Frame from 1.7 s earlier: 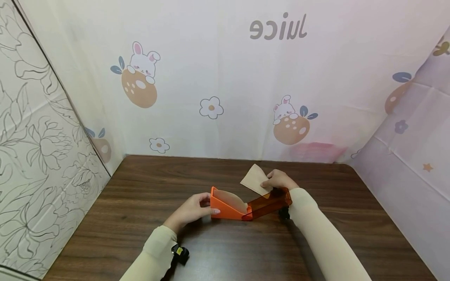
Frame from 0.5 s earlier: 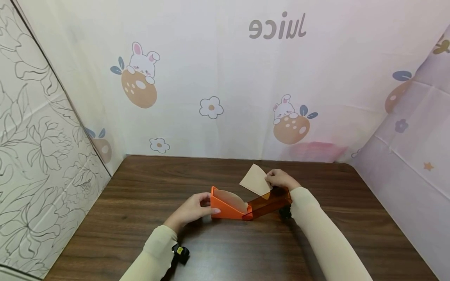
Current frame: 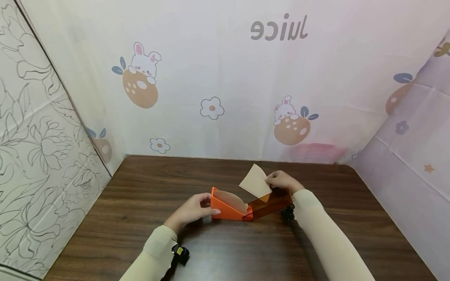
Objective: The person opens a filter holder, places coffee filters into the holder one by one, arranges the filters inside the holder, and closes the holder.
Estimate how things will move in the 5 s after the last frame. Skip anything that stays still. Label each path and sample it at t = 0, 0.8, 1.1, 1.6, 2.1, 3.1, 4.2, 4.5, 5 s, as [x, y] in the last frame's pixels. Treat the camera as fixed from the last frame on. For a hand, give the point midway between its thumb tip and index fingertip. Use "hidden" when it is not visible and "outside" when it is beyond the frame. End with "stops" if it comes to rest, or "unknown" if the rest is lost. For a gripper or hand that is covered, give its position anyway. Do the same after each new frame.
brown paper coffee filter: [255, 181] [256, 181] [257, 179] [257, 178] [256, 177] [251, 173] [244, 179] [242, 181] [238, 187]
right hand: [274, 183] [275, 180] [274, 178] [275, 175] [275, 174] [271, 170] [264, 175] [262, 178] [256, 182]

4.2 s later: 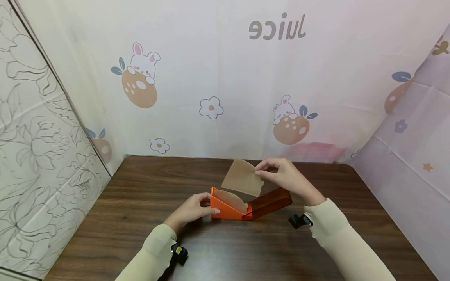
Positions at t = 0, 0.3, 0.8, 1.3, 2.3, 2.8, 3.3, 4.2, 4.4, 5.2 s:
brown paper coffee filter: [243, 178] [240, 180] [236, 186] [235, 191] [233, 199] [232, 201] stops
right hand: [263, 174] [261, 177] [255, 182] [251, 185] [249, 195] [248, 198] [247, 199] [246, 201] [246, 201] [250, 196]

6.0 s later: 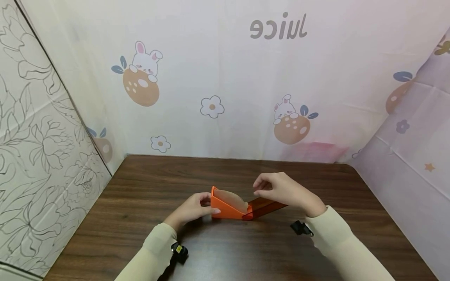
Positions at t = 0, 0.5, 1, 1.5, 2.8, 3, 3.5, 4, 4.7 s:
translucent amber filter holder lid: [266, 206] [266, 206] [266, 206] [269, 203] [269, 203] [267, 201] [263, 200] [258, 201] [247, 194]
right hand: [262, 193] [272, 196] [280, 197] [287, 200] [286, 200] [285, 199] [278, 196] [270, 194] [255, 192]

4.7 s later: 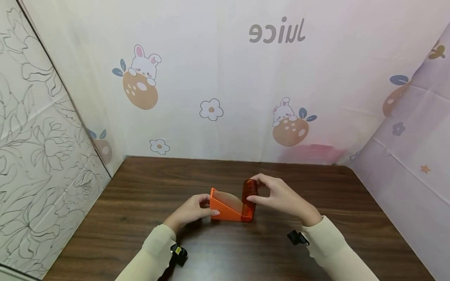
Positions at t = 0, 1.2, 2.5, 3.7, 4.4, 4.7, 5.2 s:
translucent amber filter holder lid: [249, 198] [237, 197] [227, 197] [227, 199] [227, 200] stops
right hand: [255, 194] [237, 195] [224, 197] [222, 198] [228, 200] [233, 202] [241, 202]

